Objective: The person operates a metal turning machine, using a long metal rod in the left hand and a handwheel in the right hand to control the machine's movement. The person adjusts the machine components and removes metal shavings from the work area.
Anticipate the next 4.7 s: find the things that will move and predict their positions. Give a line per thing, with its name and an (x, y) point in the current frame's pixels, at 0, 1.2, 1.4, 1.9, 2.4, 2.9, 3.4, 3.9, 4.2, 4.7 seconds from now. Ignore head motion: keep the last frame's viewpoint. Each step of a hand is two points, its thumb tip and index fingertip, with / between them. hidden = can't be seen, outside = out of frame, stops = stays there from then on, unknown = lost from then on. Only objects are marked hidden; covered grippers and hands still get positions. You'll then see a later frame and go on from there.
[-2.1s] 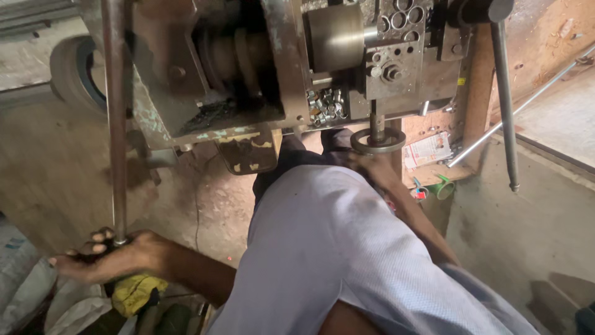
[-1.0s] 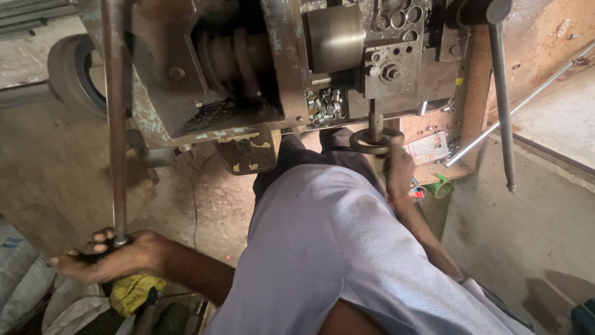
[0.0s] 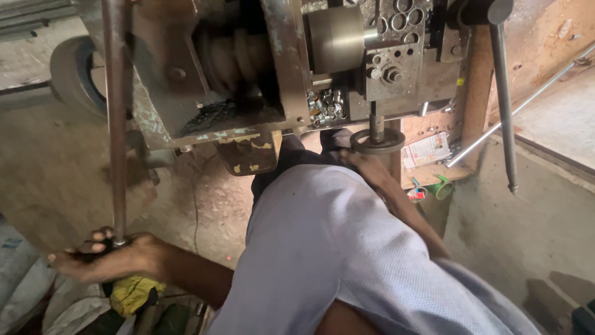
long metal lever rod: (117, 121) (100, 111) (96, 112) (98, 113) (102, 113) (102, 114) (109, 126) (118, 126) (112, 125) (109, 120)
left hand: (61, 262)/(58, 241) (56, 265)/(68, 252) (45, 265)/(67, 254) (65, 261)/(71, 249) (50, 264)/(53, 247) (51, 260)/(55, 245) (122, 252)/(57, 270) (76, 274)/(77, 258) (57, 272)/(60, 252) (108, 256)/(60, 260)
right hand: (345, 156)/(347, 152) (365, 147)/(363, 143) (354, 144)/(355, 139) (369, 142)/(365, 134) (367, 140)/(373, 128) (415, 133)/(381, 140) (339, 149)/(345, 138) (357, 148)/(358, 143) (350, 150)/(351, 142) (360, 152)/(359, 152)

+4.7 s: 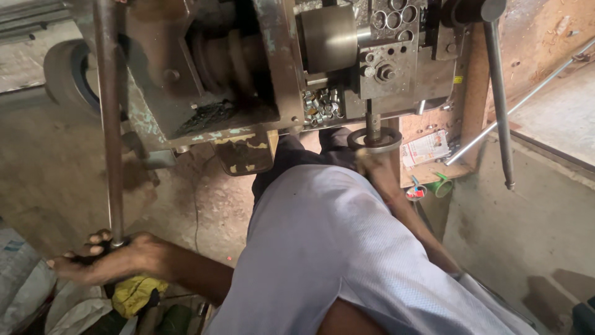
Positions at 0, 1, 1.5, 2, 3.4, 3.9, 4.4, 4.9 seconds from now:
left hand: (110, 257)/(63, 261) (138, 247)/(67, 261) (69, 266)/(72, 246) (57, 271)/(61, 248) (76, 267)/(75, 247) (61, 271)/(57, 250) (60, 271)/(70, 253) (62, 274)/(60, 244)
right hand: (359, 151)/(358, 152) (391, 147)/(383, 145) (351, 145)/(351, 140) (352, 156)/(355, 148) (362, 148)/(361, 140) (381, 145)/(381, 135) (416, 131)/(384, 135) (362, 149)/(354, 143)

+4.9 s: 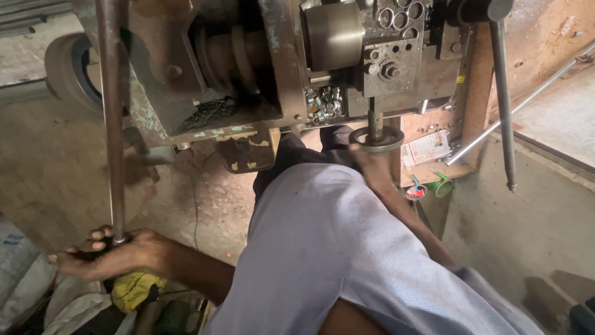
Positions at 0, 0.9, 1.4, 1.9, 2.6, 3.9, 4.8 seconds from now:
left hand: (59, 269)/(57, 239) (135, 245)/(59, 264) (52, 266)/(56, 242) (113, 251)/(58, 259) (59, 266)/(67, 244) (54, 264)/(61, 247) (145, 250)/(78, 262)
right hand: (363, 147)/(355, 140) (354, 159)/(354, 152) (389, 140)/(375, 137) (415, 129)/(388, 137) (350, 148)/(355, 150) (418, 128)/(389, 141) (365, 141)/(364, 134)

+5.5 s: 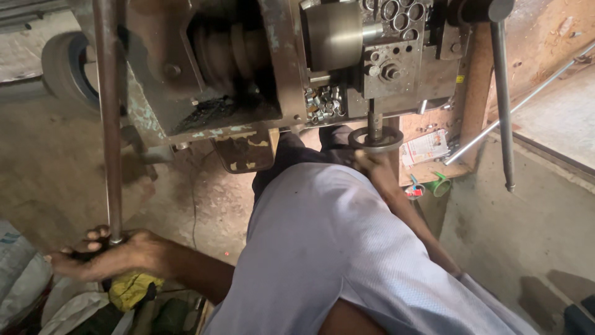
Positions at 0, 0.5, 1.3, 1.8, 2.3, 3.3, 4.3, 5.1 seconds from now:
left hand: (60, 271)/(48, 251) (59, 264)/(53, 246) (58, 262)/(72, 247) (58, 263)/(57, 240) (55, 265)/(60, 245) (60, 262)/(65, 247) (55, 266)/(56, 246) (60, 269)/(64, 251)
right hand: (360, 153)/(359, 145) (419, 131)/(390, 145) (349, 159)/(355, 150) (375, 157)/(377, 137) (405, 138)/(386, 132) (389, 153)/(383, 149) (367, 150)/(359, 147) (363, 152)/(366, 142)

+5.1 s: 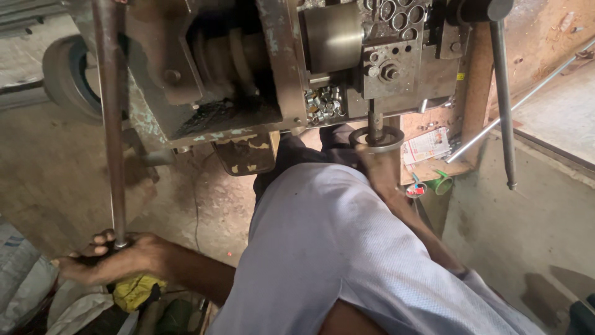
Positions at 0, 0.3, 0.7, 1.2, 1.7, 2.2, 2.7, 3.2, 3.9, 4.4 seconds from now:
left hand: (61, 268)/(65, 251) (132, 244)/(69, 260) (75, 273)/(61, 249) (60, 266)/(56, 246) (61, 272)/(60, 252) (57, 265)/(64, 242) (70, 262)/(73, 246) (56, 259)/(59, 241) stops
right hand: (361, 149)/(365, 139) (389, 143)/(383, 138) (366, 140)/(367, 135) (363, 142)/(364, 130) (418, 129)/(386, 136) (352, 150)/(352, 142) (358, 141)/(356, 138) (381, 156)/(375, 141) (419, 126)/(387, 131) (349, 141)/(349, 132)

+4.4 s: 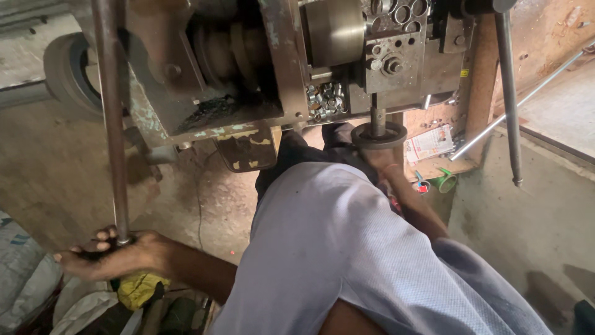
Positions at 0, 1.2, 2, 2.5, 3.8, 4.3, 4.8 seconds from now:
left hand: (64, 260)/(71, 244) (71, 268)/(65, 246) (71, 265)/(67, 249) (75, 262)/(65, 245) (67, 271)/(66, 247) (75, 274)/(62, 249) (84, 272)/(77, 248)
right hand: (353, 140)/(354, 132) (357, 149)/(357, 142) (370, 144)/(373, 137) (362, 155)/(363, 146) (425, 123)/(394, 134) (355, 146)/(353, 135) (370, 141)/(372, 135)

